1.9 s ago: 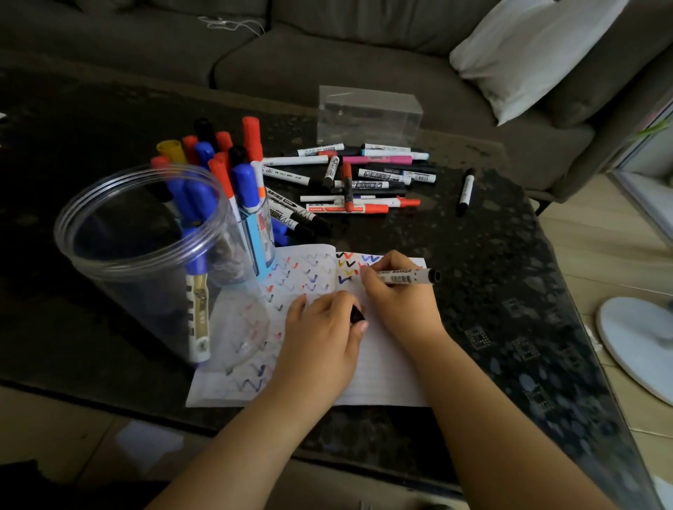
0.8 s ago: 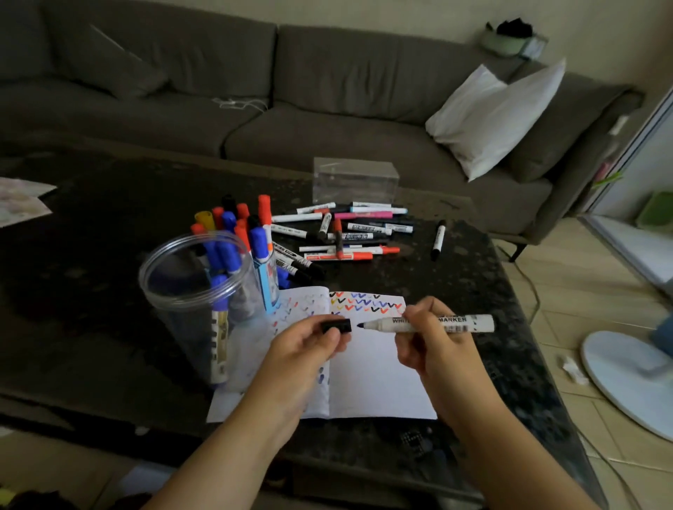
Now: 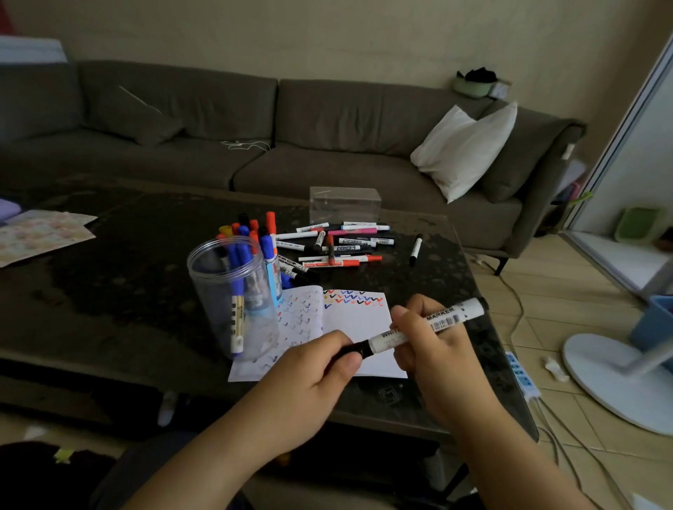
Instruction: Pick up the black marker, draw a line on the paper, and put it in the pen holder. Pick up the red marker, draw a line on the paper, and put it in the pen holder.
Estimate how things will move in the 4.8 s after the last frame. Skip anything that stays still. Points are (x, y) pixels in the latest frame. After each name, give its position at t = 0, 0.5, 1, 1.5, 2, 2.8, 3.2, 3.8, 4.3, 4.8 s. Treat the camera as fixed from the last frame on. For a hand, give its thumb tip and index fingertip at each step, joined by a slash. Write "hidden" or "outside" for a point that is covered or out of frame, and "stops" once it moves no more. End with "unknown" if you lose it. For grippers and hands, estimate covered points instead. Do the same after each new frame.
white marker with black cap: (412, 330) (403, 314) (376, 312) (352, 325) (132, 358) hidden hidden hidden hidden hidden
red-capped marker with red label: (331, 264) (331, 264) (331, 264) (331, 264) (331, 264) (331, 264) (331, 264) (331, 264) (333, 270) (372, 295)
left hand: (360, 348)/(362, 362) (349, 333)/(346, 353) (326, 348)/(312, 382) (308, 346)/(303, 358) (79, 396)/(80, 364) (58, 415)/(61, 399) (318, 304)/(323, 289) (340, 284)/(342, 275) (330, 284)/(332, 275) (339, 281)/(349, 283)
right hand: (387, 306)/(411, 336) (372, 298)/(400, 321) (343, 301)/(374, 324) (325, 302)/(333, 333) (134, 340)/(134, 350) (144, 376)/(132, 365) (345, 301)/(339, 292) (351, 271)/(352, 254) (347, 272)/(349, 267) (368, 276)/(350, 282)

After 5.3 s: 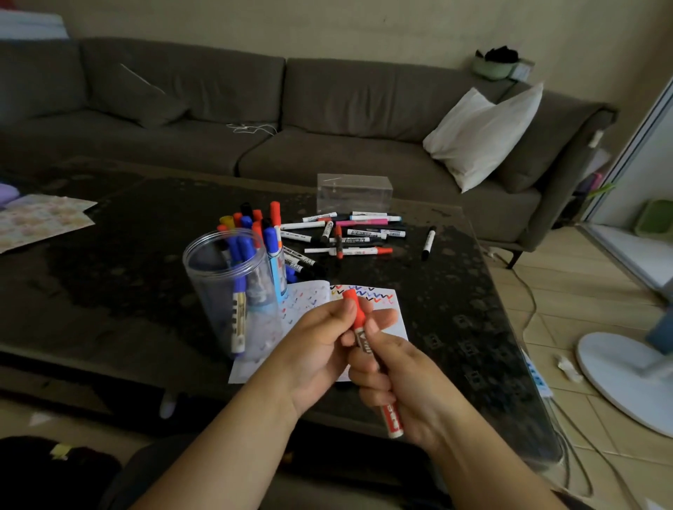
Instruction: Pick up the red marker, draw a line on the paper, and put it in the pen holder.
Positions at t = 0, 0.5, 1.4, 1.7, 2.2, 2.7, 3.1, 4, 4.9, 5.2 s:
red-capped marker with red label: (372, 364) (368, 335) (389, 354) (398, 305) (380, 296) (375, 301) (381, 298) (410, 307) (301, 323) (259, 322)
left hand: (359, 299)/(377, 311) (360, 308)/(380, 318) (336, 297)/(339, 304) (339, 314)/(337, 307) (348, 317)/(346, 311) (348, 335)/(346, 322) (348, 313)/(348, 303) (343, 319)/(352, 312) (279, 318)/(269, 334) (248, 323)/(242, 332)
right hand: (364, 316)/(341, 342) (361, 333)/(356, 356) (384, 325)/(370, 310) (368, 305)/(361, 298) (355, 291)/(356, 298) (348, 296)/(353, 305) (356, 292)/(359, 301) (384, 289)/(387, 310) (333, 314)/(336, 306) (243, 335)/(244, 320)

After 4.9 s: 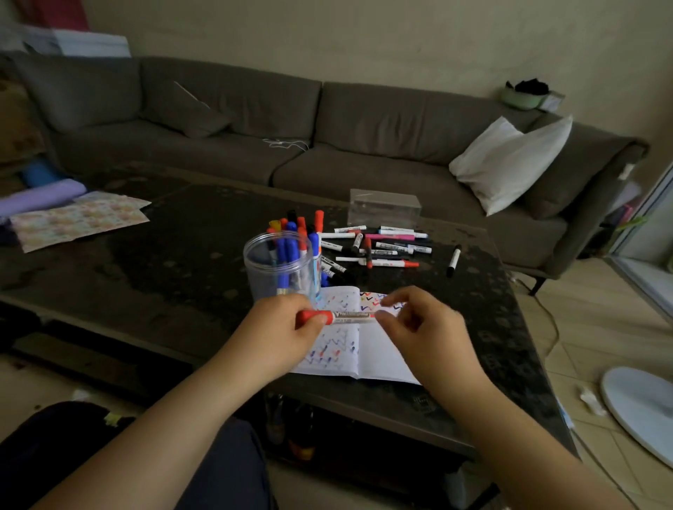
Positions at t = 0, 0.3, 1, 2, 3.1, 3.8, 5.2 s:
red-capped marker with red label: (341, 318) (303, 315) (296, 278) (272, 305) stops
black-barreled marker with red cap: (369, 253) (369, 253) (369, 253) (369, 253) (385, 311) (402, 342) (404, 307)
left hand: (328, 309)/(317, 322) (302, 310)/(295, 318) (270, 278)/(267, 253) (375, 290)/(375, 282) (380, 279)/(393, 280) (391, 297)/(404, 300) (372, 334)/(369, 327)
right hand: (375, 309)/(378, 302) (295, 321)/(295, 309) (285, 251)/(294, 255) (390, 278)/(393, 277) (393, 328)/(380, 332) (403, 319)/(392, 353) (383, 301)/(381, 303)

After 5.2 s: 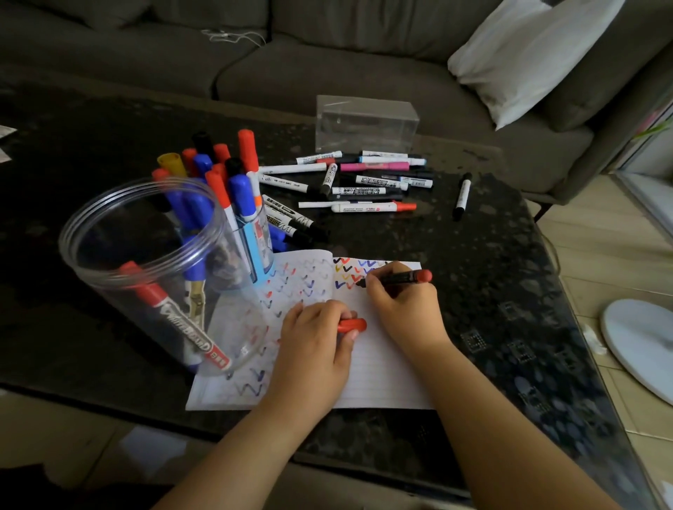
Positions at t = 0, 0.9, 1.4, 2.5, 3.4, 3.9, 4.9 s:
black-barreled marker with red cap: (400, 279) (428, 273) (413, 303) (269, 305) (214, 299) (187, 296) (187, 296)
left hand: (353, 329)/(348, 320) (326, 282)/(338, 284) (337, 335)/(354, 337) (224, 354)/(224, 354) (171, 342)/(171, 308) (326, 308)/(335, 291) (226, 334)/(234, 313)
right hand: (369, 275)/(367, 279) (399, 269)/(401, 273) (433, 310)/(433, 332) (225, 362)/(222, 331) (169, 224)/(155, 199) (377, 260)/(373, 246) (154, 173)/(143, 162)

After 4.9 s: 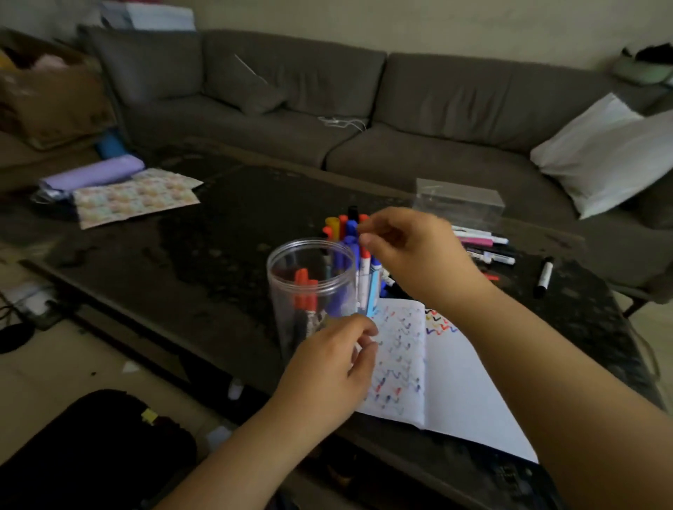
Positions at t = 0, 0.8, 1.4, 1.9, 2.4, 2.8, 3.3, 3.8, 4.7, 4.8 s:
black-barreled marker with red cap: (300, 313) (345, 301) (355, 243) (252, 272) hidden hidden hidden hidden hidden hidden
white marker with red end: (488, 278) (488, 278) (488, 278) (488, 278) (488, 278) (488, 278) (488, 278) (459, 273) (485, 365) (491, 373)
clear round plastic jar: (313, 300) (329, 301) (324, 293) (313, 301) stops
left hand: (377, 340)/(382, 328) (345, 351)/(302, 256) (342, 329)/(291, 267) (128, 359)/(122, 336) outside (194, 342)/(200, 328) (445, 320)/(451, 309) (452, 303)/(453, 288) (481, 335)/(484, 349) (488, 349)/(492, 356)
right hand: (360, 237)/(352, 230) (340, 291)/(334, 267) (353, 237)/(352, 230) (221, 278)/(211, 268) (58, 449)/(77, 408) (258, 331)/(250, 316) (484, 318)/(479, 307) (486, 278)/(488, 264) (483, 387)/(481, 367) (480, 413)/(480, 384)

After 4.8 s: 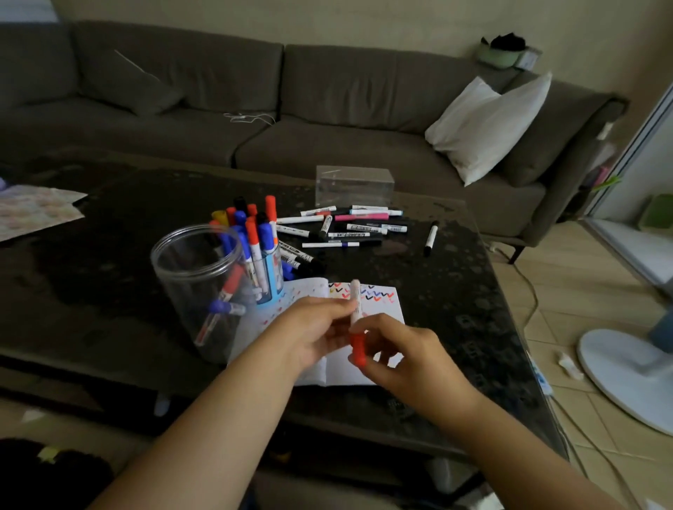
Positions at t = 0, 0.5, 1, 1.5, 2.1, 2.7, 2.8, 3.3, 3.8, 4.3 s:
white marker with red end: (356, 322) (369, 336) (368, 342) (355, 364) (386, 290) (380, 294) (380, 295) (388, 292) (360, 298) (307, 307)
left hand: (361, 303)/(367, 309) (370, 318)/(383, 313) (367, 333)/(376, 325) (364, 346)/(355, 335) (355, 325)/(357, 311) (355, 325)/(357, 310) (355, 325)/(357, 309) (355, 322)/(357, 305) (359, 307)/(374, 293) (316, 331)/(329, 308)
right hand: (350, 357)/(345, 332) (342, 419)/(340, 369) (348, 419)/(340, 377) (368, 347)/(356, 328) (358, 293)/(357, 293) (355, 295)/(354, 299) (354, 296)/(355, 301) (361, 289)/(362, 292) (370, 297)/(365, 278) (313, 318)/(306, 293)

